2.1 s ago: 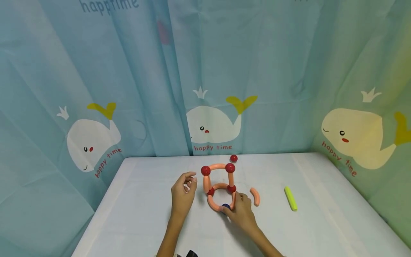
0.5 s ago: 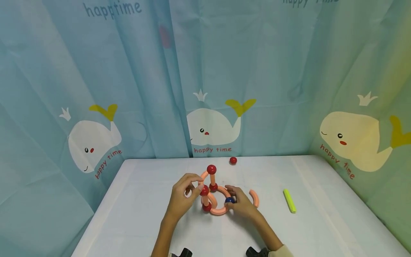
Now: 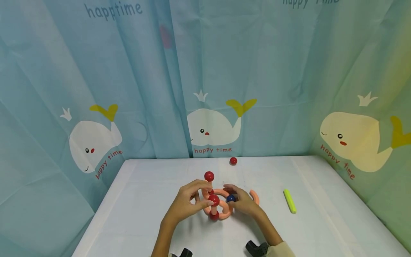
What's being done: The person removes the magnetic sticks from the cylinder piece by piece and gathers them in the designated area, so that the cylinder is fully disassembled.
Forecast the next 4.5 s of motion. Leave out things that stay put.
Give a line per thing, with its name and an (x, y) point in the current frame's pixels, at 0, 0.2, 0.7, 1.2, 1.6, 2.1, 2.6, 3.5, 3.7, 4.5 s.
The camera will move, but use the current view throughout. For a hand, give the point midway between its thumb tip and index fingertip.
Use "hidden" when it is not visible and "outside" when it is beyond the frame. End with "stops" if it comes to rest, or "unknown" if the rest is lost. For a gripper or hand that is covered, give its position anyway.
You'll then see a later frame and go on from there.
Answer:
curved peach magnetic stick: (223, 205) (225, 204) (225, 204) (224, 204) (226, 201) (227, 201) (229, 201) (247, 194) (255, 195) (262, 199)
curved peach magnetic stick: (204, 191) (205, 191) (205, 184) stops
right hand: (234, 195) (234, 194) (236, 189) (228, 203) (229, 201) (230, 201) (231, 199) (249, 185) (258, 183) (268, 192)

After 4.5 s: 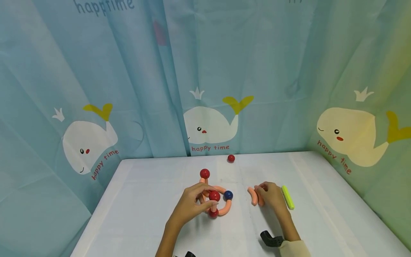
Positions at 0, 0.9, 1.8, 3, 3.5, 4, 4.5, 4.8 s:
curved peach magnetic stick: (202, 182) (202, 181) (203, 189) (212, 195) (212, 195) (210, 194) stops
red magnetic ball: (215, 196) (215, 196) (214, 196) (226, 194) (225, 193) (223, 192) (220, 190) (220, 190)
right hand: (266, 189) (268, 191) (236, 197) (237, 191) (235, 190) (231, 192) (229, 189) (229, 189)

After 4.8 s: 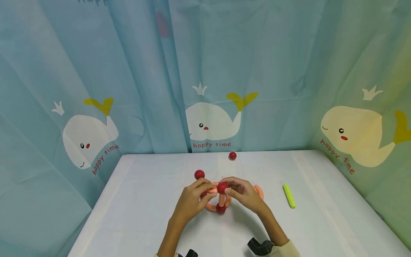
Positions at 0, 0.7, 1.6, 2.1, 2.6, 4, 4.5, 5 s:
curved peach magnetic stick: (210, 191) (210, 196) (205, 197) hidden hidden (197, 183) (195, 181) (195, 181)
left hand: (224, 192) (222, 196) (220, 196) (208, 189) (208, 191) (208, 185) (205, 179) (205, 179)
right hand: (231, 187) (231, 187) (229, 189) (235, 183) (232, 172) (209, 172) stops

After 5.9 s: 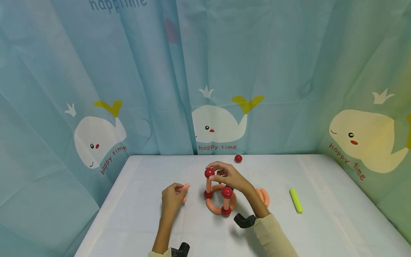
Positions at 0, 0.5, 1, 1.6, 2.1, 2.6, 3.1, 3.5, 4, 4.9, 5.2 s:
red magnetic ball: (209, 173) (209, 173) (209, 173) (207, 174) (207, 174) (207, 175) (208, 172) (208, 171) (230, 161) (247, 159) (246, 158)
left hand: (194, 187) (191, 192) (191, 189) (215, 185) stops
right hand: (216, 173) (217, 174) (217, 173) (216, 173) (215, 175) (215, 175) (215, 172) (216, 171) (236, 160) (254, 159) (255, 159)

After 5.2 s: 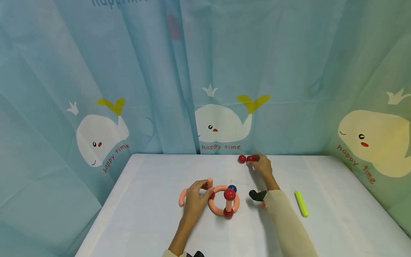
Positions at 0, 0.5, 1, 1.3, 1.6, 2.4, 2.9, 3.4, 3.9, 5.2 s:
left hand: (220, 185) (219, 184) (218, 183) (218, 183) (218, 183) (214, 179) (228, 197) (236, 202) (240, 206) (239, 206)
right hand: (259, 160) (259, 160) (259, 160) (258, 160) (258, 159) (261, 161) (259, 150) (241, 181) (235, 196) (234, 196)

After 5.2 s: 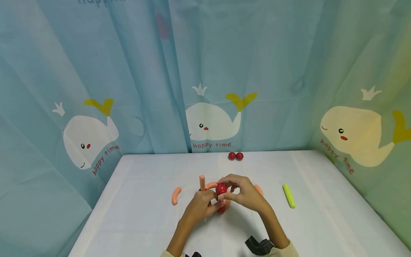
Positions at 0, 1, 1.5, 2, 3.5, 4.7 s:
red magnetic ball: (221, 188) (222, 187) (222, 185) (224, 182) (248, 158) (247, 157)
left hand: (231, 201) (231, 202) (230, 203) (230, 203) (229, 210) (228, 210)
right hand: (226, 191) (227, 188) (228, 187) (231, 182) (256, 157) (256, 158)

